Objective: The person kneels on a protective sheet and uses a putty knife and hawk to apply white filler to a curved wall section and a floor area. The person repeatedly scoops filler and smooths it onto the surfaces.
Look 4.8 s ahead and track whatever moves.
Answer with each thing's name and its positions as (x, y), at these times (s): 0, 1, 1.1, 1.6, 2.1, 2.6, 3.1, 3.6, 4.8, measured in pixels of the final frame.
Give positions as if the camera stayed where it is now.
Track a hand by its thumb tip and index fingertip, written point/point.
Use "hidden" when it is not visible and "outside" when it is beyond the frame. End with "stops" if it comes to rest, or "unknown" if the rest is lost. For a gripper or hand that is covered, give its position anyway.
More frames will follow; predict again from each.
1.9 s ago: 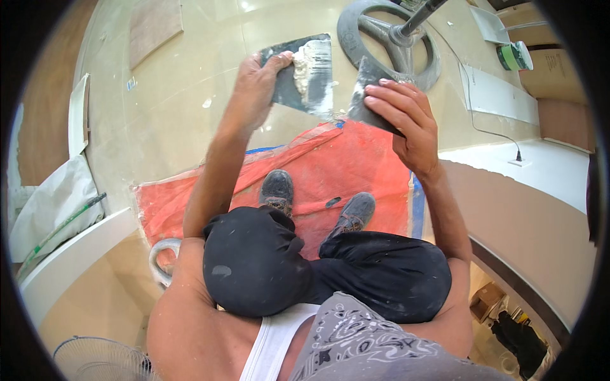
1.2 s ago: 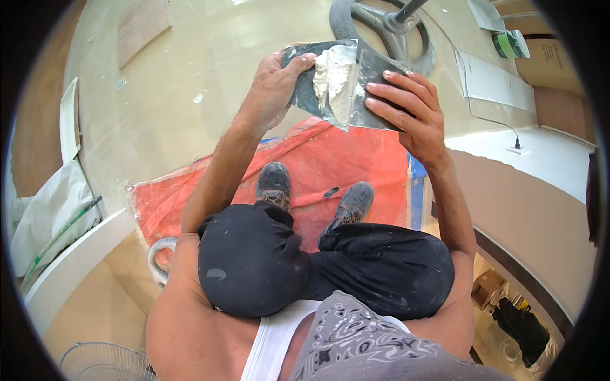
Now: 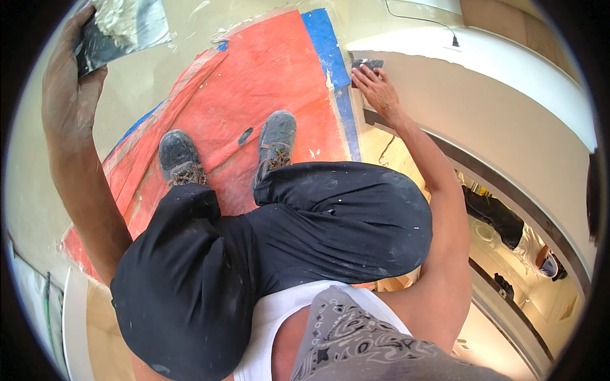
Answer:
wide metal plate (hawk) with white filler: (122, 29) (121, 26) (120, 27) (136, 16) (267, 25) (211, 16) (201, 22) (209, 24) (191, 17)
small dark putty knife blade: (366, 70) (365, 58) (366, 57) (362, 89) (306, 31) (366, 69) (358, 60) (363, 64) (314, 90)
right hand: (365, 87)/(355, 76) (361, 73)/(356, 62) (363, 72)/(359, 61) (363, 98)/(356, 87) (303, 49)/(308, 23) (370, 76)/(377, 71) (361, 68)/(364, 63) (365, 71)/(369, 69) (326, 100)/(322, 88)

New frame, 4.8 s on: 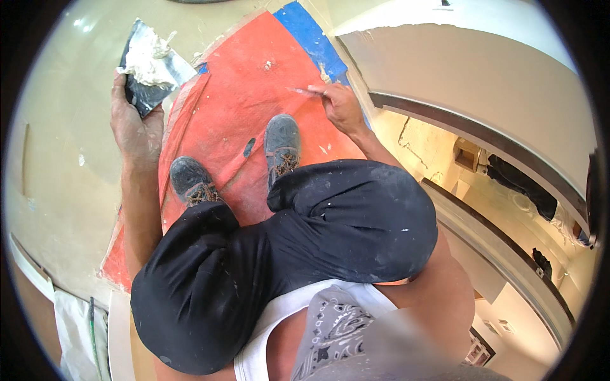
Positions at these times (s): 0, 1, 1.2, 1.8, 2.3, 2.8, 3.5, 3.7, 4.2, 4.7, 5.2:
wide metal plate (hawk) with white filler: (152, 67) (203, 75) (206, 78) (153, 71) (164, 76) (167, 75) (167, 74) (163, 76) (159, 76) (165, 76) (177, 76)
small dark putty knife blade: (307, 92) (257, 66) (269, 51) (357, 55) (369, 44) (364, 46) (364, 56) (363, 46) (368, 46) (383, 78) (362, 55)
left hand: (119, 78)/(129, 66) (173, 56)/(188, 54) (174, 57)/(191, 59) (116, 63)/(128, 61) (123, 70)/(135, 61) (124, 70)/(136, 60) (124, 71)/(136, 62) (121, 73)/(132, 63) (117, 73)/(129, 65) (121, 72)/(134, 64) (138, 64)/(153, 58)
right hand: (322, 99)/(315, 89) (282, 77)/(251, 77) (299, 65)/(266, 63) (363, 59)/(359, 48) (371, 61)/(362, 49) (362, 64)/(352, 51) (365, 72)/(354, 60) (364, 62)/(352, 50) (370, 62)/(360, 49) (385, 95)/(376, 82) (364, 71)/(352, 59)

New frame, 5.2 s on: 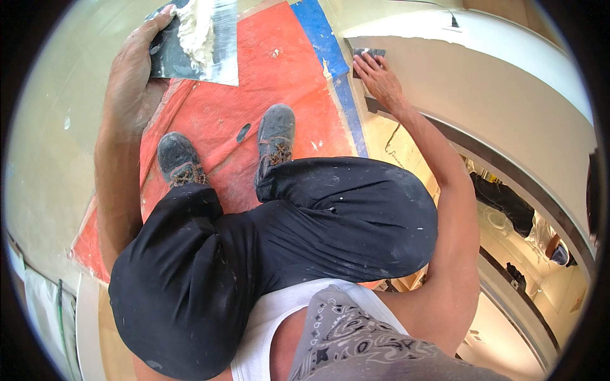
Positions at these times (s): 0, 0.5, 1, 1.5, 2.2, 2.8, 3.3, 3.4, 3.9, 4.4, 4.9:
wide metal plate (hawk) with white filler: (196, 40) (193, 41) (211, 39) (252, 11) outside outside outside outside outside outside outside
small dark putty knife blade: (368, 61) (376, 54) (383, 102) (272, 42) (353, 62) (351, 51) (403, 61) (422, 69) (443, 31) (489, 36) outside
left hand: (160, 17)/(175, 16) (153, 22)/(167, 20) (179, 16)/(193, 16) (220, 27)/(238, 21) outside outside outside outside outside unknown
right hand: (367, 76)/(357, 63) (376, 69)/(368, 55) (380, 113)/(374, 101) (292, 63)/(274, 51) (359, 69)/(356, 68) (352, 53)/(349, 53) (391, 72)/(406, 62) (416, 80)/(431, 68) (443, 63)/(448, 38) (479, 60)/(502, 41) (470, 14)/(472, 5)

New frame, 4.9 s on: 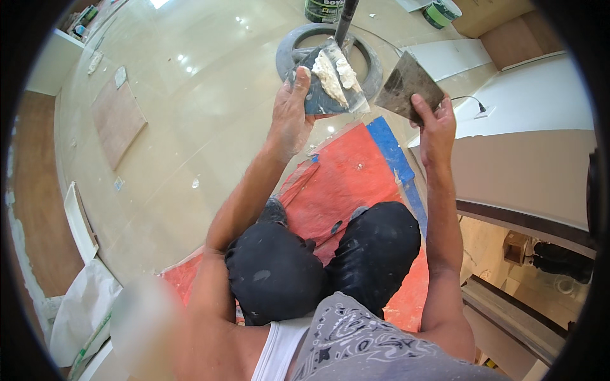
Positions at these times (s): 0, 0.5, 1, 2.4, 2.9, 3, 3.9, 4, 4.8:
wide metal plate (hawk) with white filler: (332, 82) (313, 73) (327, 76) (322, 107) (321, 90) (317, 100) (331, 87) (331, 87) (294, 88)
small dark putty knife blade: (408, 89) (391, 70) (357, 78) (376, 100) (383, 94) (364, 98) (377, 109) (371, 105) (394, 106)
left hand: (305, 70)/(324, 69) (279, 75)/(301, 62) (326, 92)/(321, 61) (303, 81)/(320, 79) (294, 72)/(309, 65) (296, 74)/(312, 70) (305, 78)/(319, 73) (304, 72)/(319, 67) (270, 68)/(279, 66)
right hand: (415, 97)/(424, 85) (408, 77)/(409, 62) (369, 87)/(379, 69) (393, 117)/(375, 108) (386, 104)/(373, 83) (380, 116)/(360, 106) (380, 119)/(374, 96) (383, 115)/(372, 90) (396, 120)/(393, 107)

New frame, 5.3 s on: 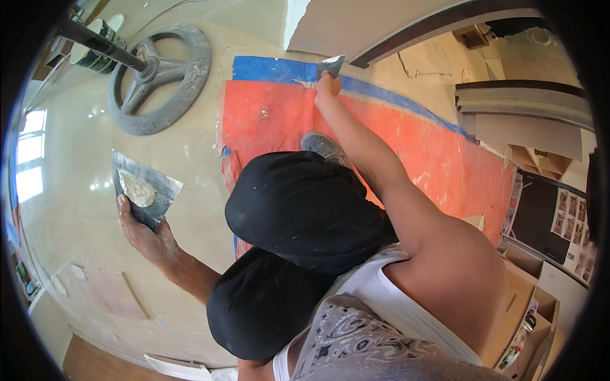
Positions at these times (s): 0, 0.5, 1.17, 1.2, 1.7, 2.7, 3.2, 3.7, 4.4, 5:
wide metal plate (hawk) with white filler: (143, 190) (144, 192) (146, 190) (148, 189) (148, 186) (175, 152) (168, 165) (173, 166) (188, 135) (145, 190)
small dark putty knife blade: (331, 67) (315, 51) (336, 62) (342, 63) (355, 54) (210, 107) (331, 66) (296, 58) (214, 99) (262, 29)
left hand: (118, 202)/(121, 191) (120, 199)/(126, 190) (124, 197)/(128, 187) (125, 197)/(129, 186) (126, 194)/(130, 185) (158, 160)/(164, 151) (146, 172)/(152, 159) (149, 176)/(157, 160) (164, 149)/(168, 135) (133, 210)/(129, 199)
right hand: (319, 72)/(319, 70) (310, 59)/(317, 53) (331, 66)/(338, 61) (335, 67)/(344, 62) (340, 56)/(354, 54) (221, 114)/(202, 107) (323, 67)/(324, 66) (288, 65)/(290, 65) (240, 82)/(210, 89) (257, 27)/(261, 24)

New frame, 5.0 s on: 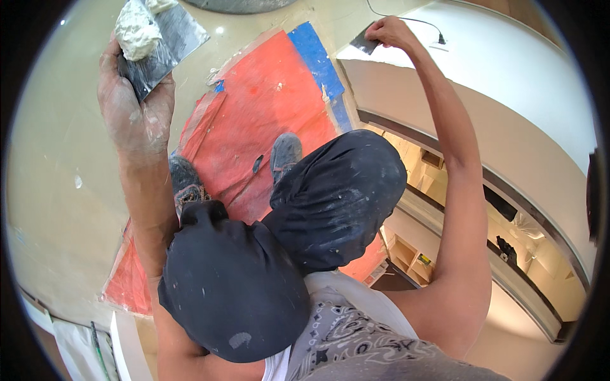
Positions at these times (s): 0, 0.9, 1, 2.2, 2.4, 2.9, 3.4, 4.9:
wide metal plate (hawk) with white filler: (154, 40) (149, 53) (149, 53) (285, 40) (280, 60) (264, 61) (257, 61) (253, 66)
small dark putty knife blade: (366, 40) (359, 55) (362, 53) (360, 20) (375, 43) (360, 57) (364, 55) (394, 53)
left hand: (109, 51)/(126, 29) (104, 56)/(120, 37) (104, 55)/(120, 37) (245, 18)/(263, 12) (230, 29)/(249, 22) (211, 31)/(232, 21) (199, 34)/(221, 22) (194, 35)/(216, 21)
right hand: (368, 36)/(370, 37) (362, 48)/(364, 45) (365, 45)/(367, 42) (369, 25)/(368, 20) (376, 39)/(377, 36) (363, 52)/(364, 49) (365, 54)/(367, 50) (393, 44)/(392, 41)

